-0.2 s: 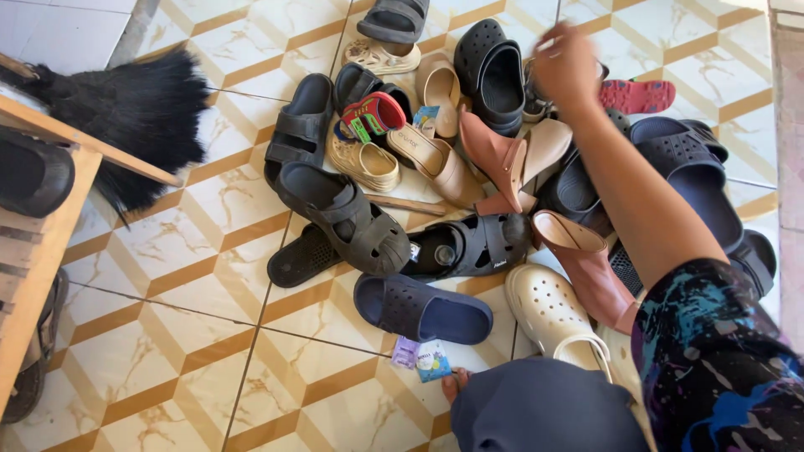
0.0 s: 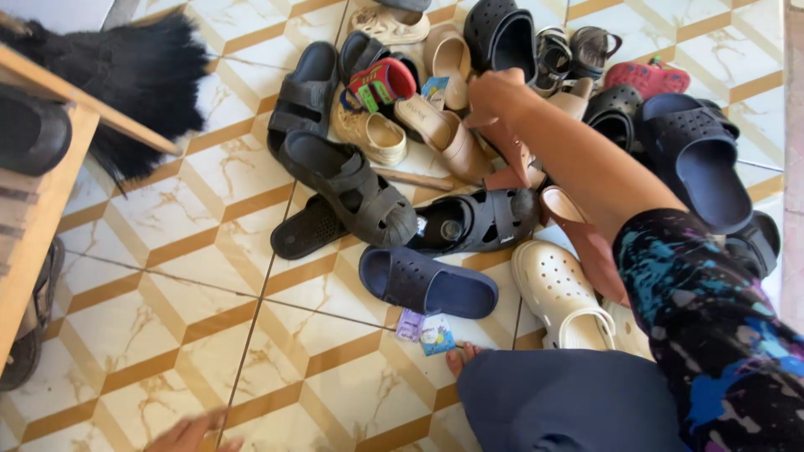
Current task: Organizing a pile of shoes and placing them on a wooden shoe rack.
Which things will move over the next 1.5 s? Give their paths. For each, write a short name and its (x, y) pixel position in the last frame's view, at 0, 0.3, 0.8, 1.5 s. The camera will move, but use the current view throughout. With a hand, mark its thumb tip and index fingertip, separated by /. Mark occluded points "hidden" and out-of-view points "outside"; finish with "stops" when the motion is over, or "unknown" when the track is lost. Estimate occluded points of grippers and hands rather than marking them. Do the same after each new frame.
dark grey cut-out clog: (349, 188) (349, 188) (317, 167) (319, 202)
right hand: (464, 112)/(474, 97) (398, 197)/(420, 162) (338, 231)/(374, 159) (306, 220)/(315, 159)

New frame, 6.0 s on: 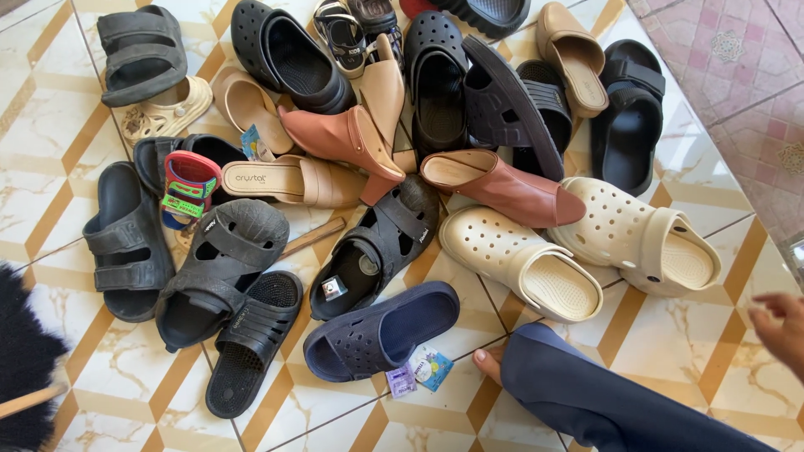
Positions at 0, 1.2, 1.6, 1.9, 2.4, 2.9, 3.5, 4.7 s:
black ridged slide sandal: (484, 13) outside outside (286, 7) outside outside outside outside
right hand: (749, 302)/(756, 298) (394, 11)/outside outside outside (2, 385)/(30, 369) outside (203, 380)/(193, 366) (233, 340)/(217, 326)

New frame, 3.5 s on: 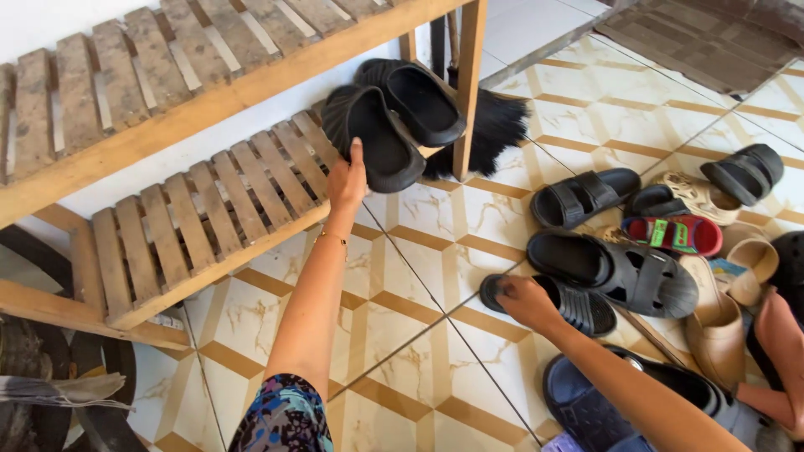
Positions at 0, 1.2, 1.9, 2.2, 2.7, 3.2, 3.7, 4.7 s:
dark grey cut-out clog: (613, 272) (613, 272) (613, 272) (613, 272) (613, 272) (613, 272) (580, 244) (484, 174)
black ridged slide sandal: (372, 136) (355, 119) (356, 112) (369, 131) stops
left hand: (358, 143)/(342, 153) (394, 161)/(343, 147) (431, 164)/(384, 132) (529, 253)/(540, 218) (557, 230)/(566, 196) (561, 230)/(555, 226) (579, 256)/(557, 257) (456, 210)/(456, 201)
right hand: (499, 297)/(501, 285) (520, 308)/(526, 293) (524, 269)/(517, 256) (567, 194)/(511, 191) (613, 174)/(555, 168) (607, 211)/(585, 215) (654, 240)/(647, 238) (664, 239)/(660, 240)

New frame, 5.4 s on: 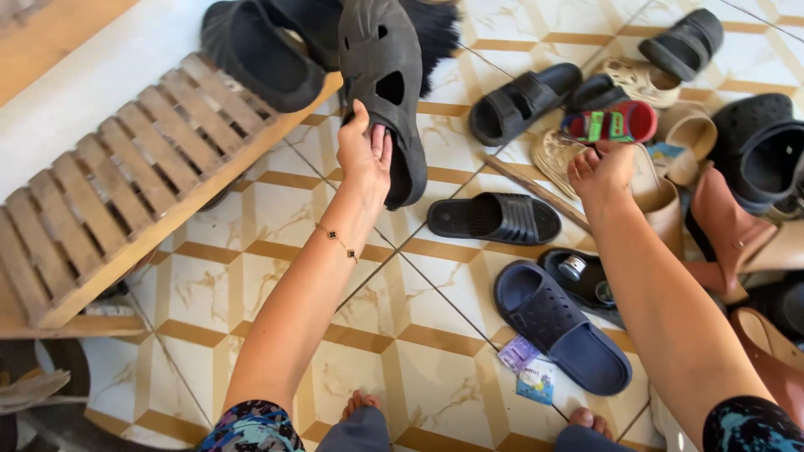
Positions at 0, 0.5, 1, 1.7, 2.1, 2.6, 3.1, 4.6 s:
dark grey cut-out clog: (382, 94) (208, 152) (164, 160) (175, 158) (177, 157) (178, 164) stops
left hand: (355, 100)/(366, 107) (166, 119)/(193, 121) (133, 125)/(143, 128) (142, 119)/(152, 123) (135, 117)/(151, 120) (278, 102)/(277, 103) (450, 164)/(442, 146) (460, 237)/(466, 222)
right hand: (602, 139)/(598, 143) (567, 153)/(561, 150) (366, 230)/(352, 221) (407, 272)/(401, 267) (385, 277)/(382, 269) (416, 205)/(423, 219) (534, 157)/(531, 158) (761, 284)/(764, 282)

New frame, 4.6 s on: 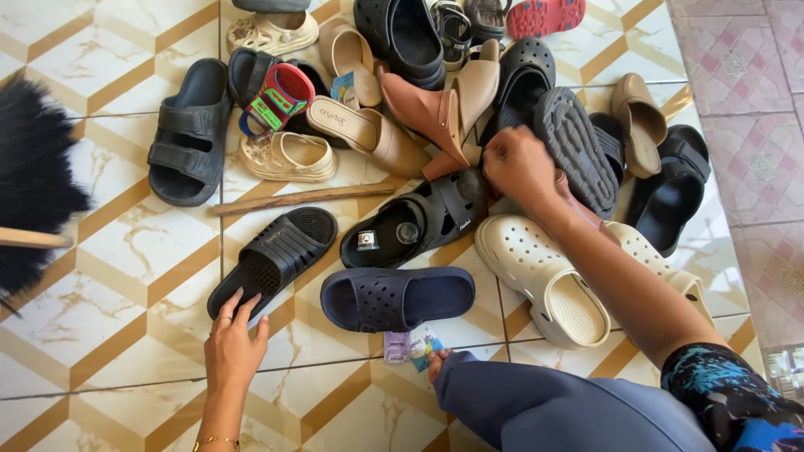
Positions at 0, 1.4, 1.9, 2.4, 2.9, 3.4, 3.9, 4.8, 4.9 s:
dark grey cut-out clog: (417, 221) (415, 230) (393, 179) (397, 185) (398, 174) (353, 162) (194, 310) outside outside
left hand: (263, 318)/(255, 297) (265, 327)/(263, 300) (266, 333)/(264, 298) (264, 337)/(263, 302) (263, 337)/(261, 300) (260, 313)/(235, 295) (232, 359)/(203, 371) outside outside
right hand: (490, 155)/(490, 150) (416, 240)/(437, 221) (389, 241)/(402, 212) (399, 241)/(411, 214) (393, 236)/(410, 202) (367, 224)/(377, 179) (235, 314)/(206, 265) (201, 372)/(177, 347) (199, 377)/(177, 355)

